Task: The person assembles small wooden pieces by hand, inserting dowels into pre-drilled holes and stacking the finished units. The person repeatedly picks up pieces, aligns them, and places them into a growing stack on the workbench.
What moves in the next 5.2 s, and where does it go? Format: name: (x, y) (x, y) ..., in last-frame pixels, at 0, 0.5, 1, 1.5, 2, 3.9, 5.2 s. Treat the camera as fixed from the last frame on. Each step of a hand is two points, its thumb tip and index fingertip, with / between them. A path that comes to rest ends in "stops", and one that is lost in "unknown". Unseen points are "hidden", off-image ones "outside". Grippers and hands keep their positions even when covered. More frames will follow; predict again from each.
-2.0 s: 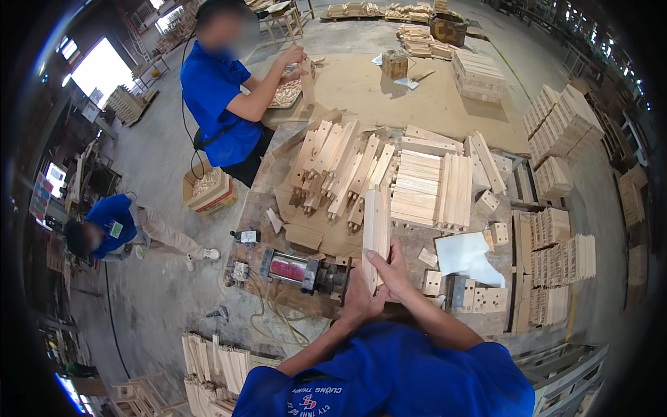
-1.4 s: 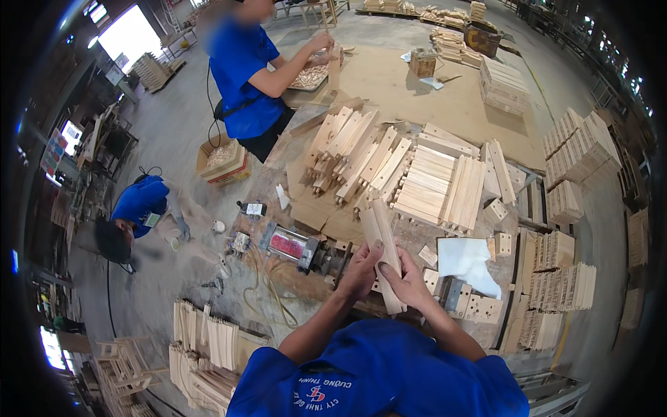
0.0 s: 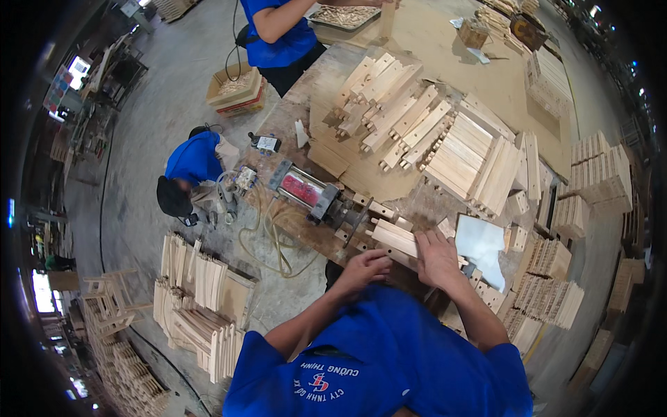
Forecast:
bunch of doweled wooden slats: (415, 246) (406, 245) (410, 247) (413, 251) (417, 254) (423, 246) (462, 181)
left hand: (386, 259)/(385, 253) (262, 211)/(262, 203) (230, 189)/(219, 188) (233, 184)/(228, 184) (236, 181)/(233, 185) (230, 182)/(233, 187) (229, 180)/(231, 185)
right hand: (422, 260)/(419, 233) (405, 263)/(417, 233) (393, 266)/(416, 230) (399, 267)/(419, 235) (399, 266)/(423, 236) (419, 259)/(429, 241) (473, 162)/(462, 164)

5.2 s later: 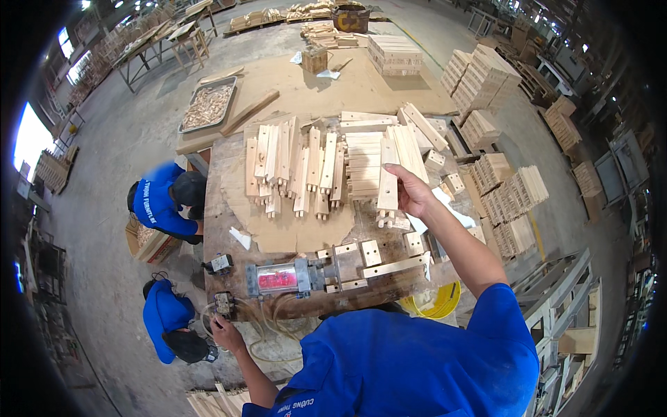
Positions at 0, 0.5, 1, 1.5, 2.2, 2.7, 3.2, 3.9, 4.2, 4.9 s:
bunch of doweled wooden slats: (389, 182) (376, 178) (350, 202) (381, 169) (387, 154) stops
bunch of doweled wooden slats: hidden hidden hidden hidden (335, 169) (333, 160) (329, 169) (329, 195) (325, 199) (324, 204)
left hand: (214, 311)/(218, 314) (215, 292)/(201, 291) (318, 212)/(320, 209) (318, 244)/(321, 243) (332, 199)/(317, 178) (344, 193)/(325, 174) (337, 199)/(323, 197) (330, 221)/(314, 219) (316, 215)/(312, 209) (324, 221)/(328, 221)
right hand: (387, 164)/(379, 171) (371, 169)/(378, 181) (347, 191)/(346, 206) (372, 169)/(387, 164) (376, 164)/(388, 150) (374, 215)/(380, 205) (352, 244)/(355, 237) (328, 225)/(345, 213) (325, 223)/(341, 207) (328, 234)/(328, 215)

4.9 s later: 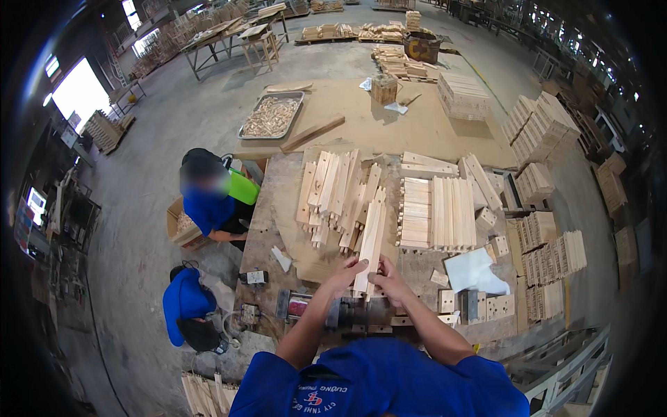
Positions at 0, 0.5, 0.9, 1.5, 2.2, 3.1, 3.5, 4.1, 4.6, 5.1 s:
bunch of doweled wooden slats: (370, 248) (370, 279) (373, 290) (370, 302) (393, 305) (414, 311) (422, 310) (421, 308) (424, 309) (427, 310)
left hand: (366, 262)/(370, 262) (367, 257)/(367, 245) (372, 271)/(370, 254) (368, 281)/(366, 265) (365, 305)/(360, 296) (237, 325)/(232, 321) (240, 324)/(235, 323) (239, 322)/(237, 322) (236, 319)/(241, 320) (240, 317)/(236, 316)
right hand: (367, 276)/(371, 257) (375, 309)/(376, 277) (379, 315)/(380, 281) (379, 329)/(377, 296) (401, 320)/(402, 293) (390, 323)/(404, 293) (406, 328)/(417, 292) stops

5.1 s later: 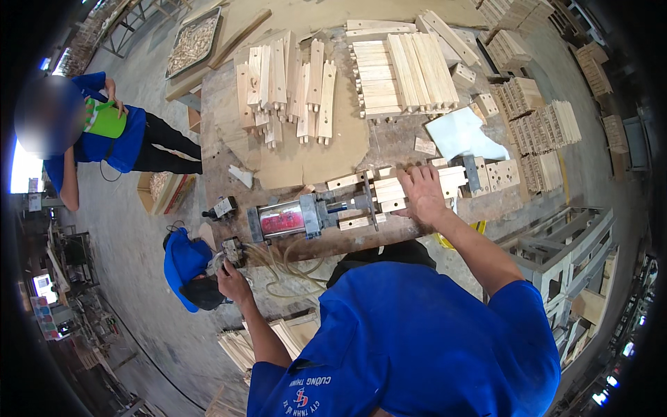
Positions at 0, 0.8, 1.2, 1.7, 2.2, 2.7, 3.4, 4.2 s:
bunch of doweled wooden slats: (419, 187) (417, 187) (418, 187) (417, 186) (416, 185) (403, 147) (413, 118) (401, 104)
left hand: (225, 258)/(222, 259) (219, 263)/(230, 267) (226, 255)/(223, 259) (225, 257)/(224, 262) (220, 262)/(225, 260) (216, 259)/(204, 260) (233, 229)/(231, 223) (237, 235)/(236, 229)
right hand: (399, 212)/(399, 170) (401, 210)/(402, 166) (407, 210)/(410, 165) (408, 210)/(410, 165) (421, 196)/(417, 178) (413, 167)/(414, 130) (430, 85)/(405, 91) (415, 70)/(387, 86)

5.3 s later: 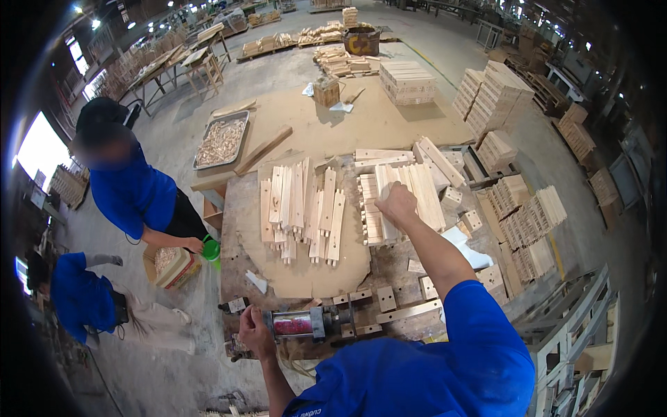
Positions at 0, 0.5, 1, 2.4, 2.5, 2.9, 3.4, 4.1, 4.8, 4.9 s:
bunch of doweled wooden slats: (329, 223) (329, 223) (329, 213) (338, 247) (345, 247) (339, 265) (345, 267) (363, 304) (333, 313) (332, 316)
left hand: (253, 310)/(254, 307) (316, 264)/(310, 256) (341, 235)/(326, 213) (319, 254)/(325, 258) (326, 262)/(333, 265) (332, 257)/(338, 261) (337, 272)/(345, 269) (356, 300)/(359, 292) (332, 303)/(321, 296) (332, 306)/(320, 298)
right hand: (377, 201)/(395, 191) (381, 208)/(394, 194) (376, 312)/(379, 308) (348, 272)/(339, 261) (354, 272)/(344, 259) (347, 284)/(340, 281) (363, 297)/(349, 269) (381, 296)/(363, 293) (358, 316)/(343, 300) (360, 317)/(344, 301)

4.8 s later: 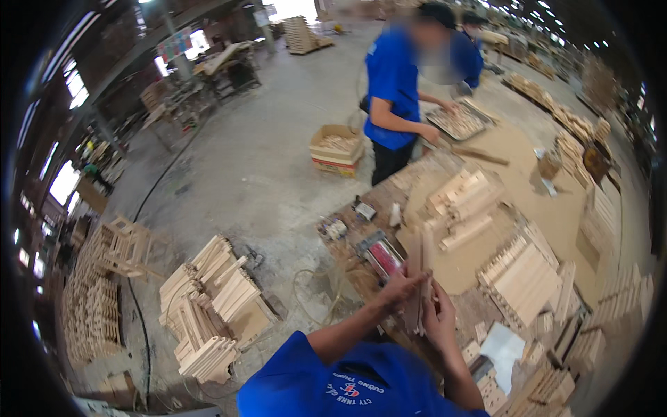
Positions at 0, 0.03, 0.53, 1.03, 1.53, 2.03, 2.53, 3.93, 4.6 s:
bunch of doweled wooden slats: (418, 279) (414, 280) (420, 281) (444, 309) (462, 329) (453, 336) (447, 335) (451, 341) (450, 341)
left hand: (428, 272)/(424, 263) (425, 272)/(422, 263) (429, 273)/(426, 261) (453, 305)/(446, 295) (431, 325)/(430, 308) (382, 273)/(379, 267) (361, 254)/(360, 252) (324, 224)/(315, 228) (326, 225)/(314, 230)
right hand: (426, 300)/(433, 280) (426, 302)/(432, 282) (427, 304)/(436, 282) (435, 328)/(455, 305) (456, 341)/(471, 318) (452, 350)/(461, 330) (436, 340)/(454, 322) (430, 346)/(455, 321) (426, 346)/(452, 321)

